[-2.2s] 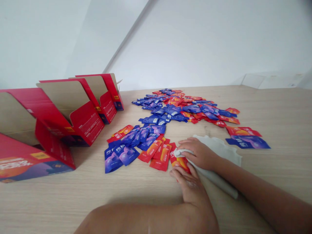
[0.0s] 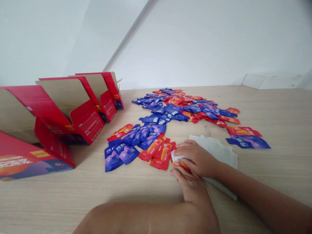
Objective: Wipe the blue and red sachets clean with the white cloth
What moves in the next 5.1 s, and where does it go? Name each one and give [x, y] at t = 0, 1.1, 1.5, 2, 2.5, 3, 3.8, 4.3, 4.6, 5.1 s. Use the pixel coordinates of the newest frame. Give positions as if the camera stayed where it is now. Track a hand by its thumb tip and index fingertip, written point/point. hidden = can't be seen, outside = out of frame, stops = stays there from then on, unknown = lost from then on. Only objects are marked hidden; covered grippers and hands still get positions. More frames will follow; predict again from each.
right hand: [183, 159]/[175, 156] [184, 160]/[175, 157] [184, 152]/[177, 151] [184, 152]/[177, 151] [183, 155]/[176, 154] [183, 158]/[176, 157] [185, 149]/[178, 148] [185, 151]/[178, 151] [182, 159]/[174, 160] [184, 157]/[176, 157]

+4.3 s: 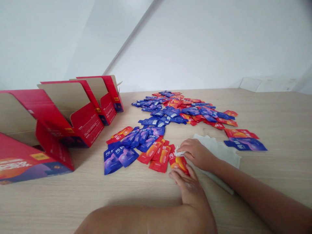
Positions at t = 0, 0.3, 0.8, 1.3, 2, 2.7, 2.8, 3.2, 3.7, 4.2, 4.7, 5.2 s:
white cloth: [217, 149] [210, 151] [213, 151] [215, 150] [212, 152] [212, 153] [216, 152] [212, 153] [211, 153] [216, 151] [219, 151] [219, 151]
right hand: [184, 153]/[177, 154] [181, 162]/[173, 163] [183, 159]/[175, 159] [184, 156]/[177, 156] [183, 161]/[175, 161] [181, 162]/[175, 164] [183, 157]/[176, 159] [181, 163]/[174, 164] [181, 163]/[174, 165] [184, 157]/[176, 157] [185, 153]/[178, 153] [185, 153]/[179, 153]

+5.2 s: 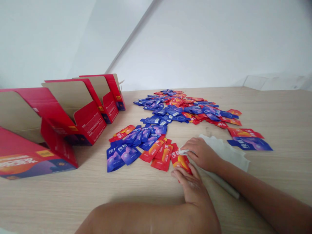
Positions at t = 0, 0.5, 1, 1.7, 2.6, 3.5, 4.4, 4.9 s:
white cloth: [223, 150] [222, 150] [216, 149] [222, 149] [219, 151] [214, 152] [221, 151] [218, 152]
right hand: [187, 152]/[181, 152] [185, 153]/[180, 154] [185, 157]/[178, 159] [186, 152]/[180, 153] [186, 157]/[179, 158] [185, 161]/[177, 162] [186, 155]/[179, 156] [185, 159]/[178, 160]

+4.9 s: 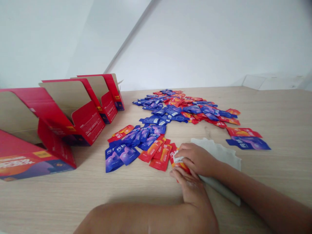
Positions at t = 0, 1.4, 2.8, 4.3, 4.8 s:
white cloth: [216, 151] [220, 152] [214, 152] [221, 152] [223, 152]
right hand: [184, 159]/[176, 160] [185, 155]/[178, 155] [182, 163]/[176, 163] [185, 153]/[179, 153] [185, 152]/[181, 154]

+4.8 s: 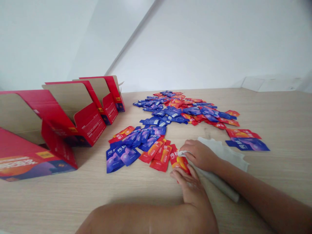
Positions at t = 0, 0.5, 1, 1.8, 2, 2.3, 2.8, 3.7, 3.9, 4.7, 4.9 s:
white cloth: [223, 153] [221, 152] [218, 152] [220, 152] [214, 153] [221, 152] [221, 152] [219, 153] [223, 153] [216, 153] [222, 153]
right hand: [185, 153]/[181, 154] [184, 155]/[180, 156] [183, 156]/[178, 158] [185, 154]/[180, 155] [183, 162]/[177, 164] [185, 153]/[180, 154] [185, 153]/[180, 154] [183, 157]/[179, 160] [186, 152]/[180, 153] [183, 159]/[178, 159] [183, 154]/[179, 156]

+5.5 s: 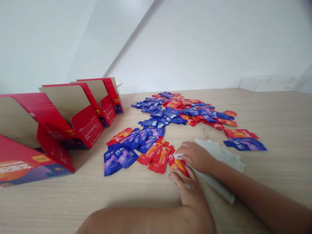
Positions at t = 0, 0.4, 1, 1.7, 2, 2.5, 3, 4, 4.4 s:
white cloth: [219, 153] [215, 154] [215, 153] [218, 153] [213, 154] [212, 153] [211, 154] [218, 153] [217, 153]
right hand: [181, 155]/[177, 156] [181, 157]/[176, 158] [180, 160]/[175, 161] [183, 156]/[177, 158] [181, 162]/[175, 164] [181, 163]/[175, 164] [182, 163]/[176, 164] [183, 156]/[178, 156] [182, 158]/[177, 160]

